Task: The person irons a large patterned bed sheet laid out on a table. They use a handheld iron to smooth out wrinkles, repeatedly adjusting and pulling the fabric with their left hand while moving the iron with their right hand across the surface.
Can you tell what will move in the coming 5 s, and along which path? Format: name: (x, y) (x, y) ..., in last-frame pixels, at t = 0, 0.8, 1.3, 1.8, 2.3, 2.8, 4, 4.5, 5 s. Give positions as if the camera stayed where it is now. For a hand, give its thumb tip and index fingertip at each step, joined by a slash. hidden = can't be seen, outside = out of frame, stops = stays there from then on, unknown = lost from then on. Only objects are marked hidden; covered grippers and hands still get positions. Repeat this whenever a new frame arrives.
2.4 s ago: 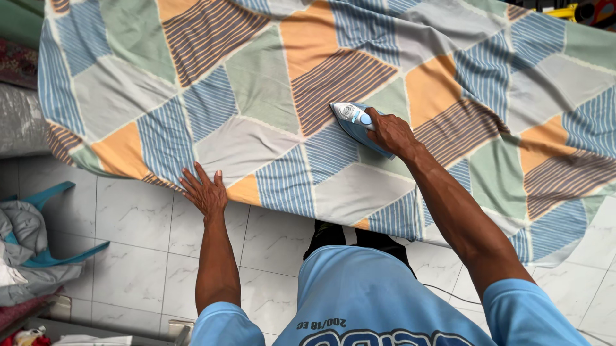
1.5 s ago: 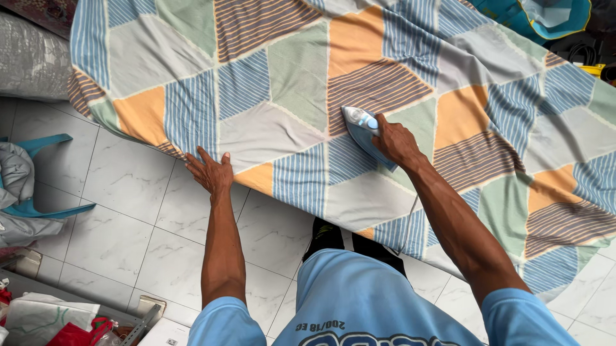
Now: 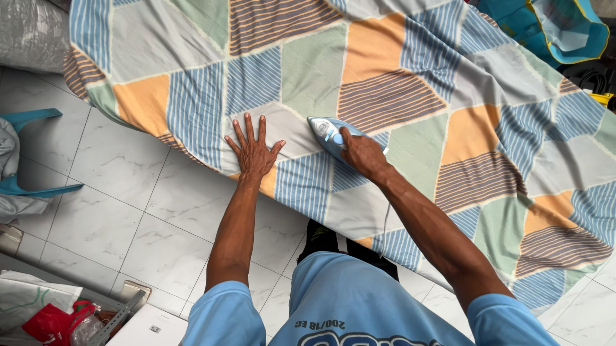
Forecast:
blue and white iron: (339, 140) (343, 114) (383, 169) (462, 247) (474, 275) (474, 271) (471, 266) (470, 274) (479, 274)
left hand: (284, 142)/(262, 117) (282, 143)/(260, 119) (284, 142)/(260, 117) (298, 192)/(277, 179) (280, 223)/(260, 216) (290, 222)/(267, 221) (324, 207)/(315, 221) (445, 186)/(451, 174) (496, 173)/(497, 168)
right hand: (345, 152)/(344, 133) (352, 117)/(352, 101) (393, 178)/(395, 160) (460, 255)/(479, 258) (486, 275)/(485, 282) (481, 283)/(483, 276) (477, 279)/(487, 273) (469, 293)/(478, 287) (477, 294)/(483, 286)

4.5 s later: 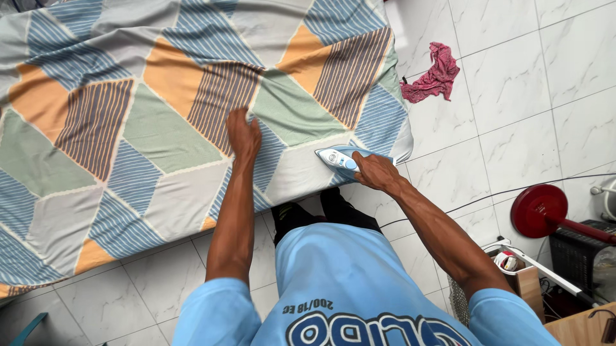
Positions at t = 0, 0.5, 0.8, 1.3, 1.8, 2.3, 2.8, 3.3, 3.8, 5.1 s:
blue and white iron: (346, 161) (352, 155) (355, 143) (350, 133) (334, 136) (328, 136) (313, 142) (303, 149) (286, 148) (303, 142)
left hand: (255, 120)/(246, 108) (304, 67)/(300, 63) (298, 72)/(297, 68) (288, 83)/(290, 72) (290, 63)/(288, 57) (292, 61)/(288, 56) (290, 63)/(287, 57) (263, 78)/(261, 69) (266, 67)/(262, 65) (221, 122)/(204, 105)
right hand: (361, 176)/(362, 164) (364, 170)/(364, 160) (362, 161)/(365, 151) (360, 148)/(363, 138) (342, 153)/(346, 144) (334, 153)/(336, 141) (324, 157)/(323, 146) (314, 166)/(313, 155) (295, 165)/(294, 154) (318, 154)/(316, 144)

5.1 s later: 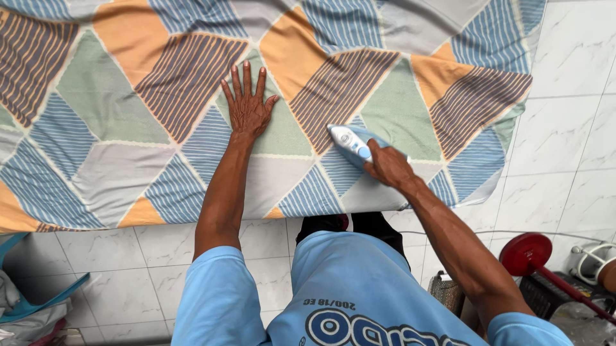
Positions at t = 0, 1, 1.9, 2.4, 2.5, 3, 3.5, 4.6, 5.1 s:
blue and white iron: (359, 147) (409, 146) (468, 204) (454, 198) (446, 201) (452, 180) (481, 168) (385, 175) (416, 179)
left hand: (278, 96)/(263, 68) (233, 95)/(201, 83) (233, 207)/(211, 208) (234, 210)/(213, 211) (234, 213)/(213, 214) (242, 215)/(224, 216) (248, 212)/(237, 213) (274, 188)/(242, 178) (293, 186)/(253, 170)
right hand: (370, 166)/(372, 154) (411, 158)/(425, 150) (467, 213)/(490, 194) (454, 210)/(477, 187) (449, 209)/(479, 182) (501, 170)/(471, 160) (479, 162)/(494, 160) (386, 179)/(399, 178) (414, 180)/(425, 182)

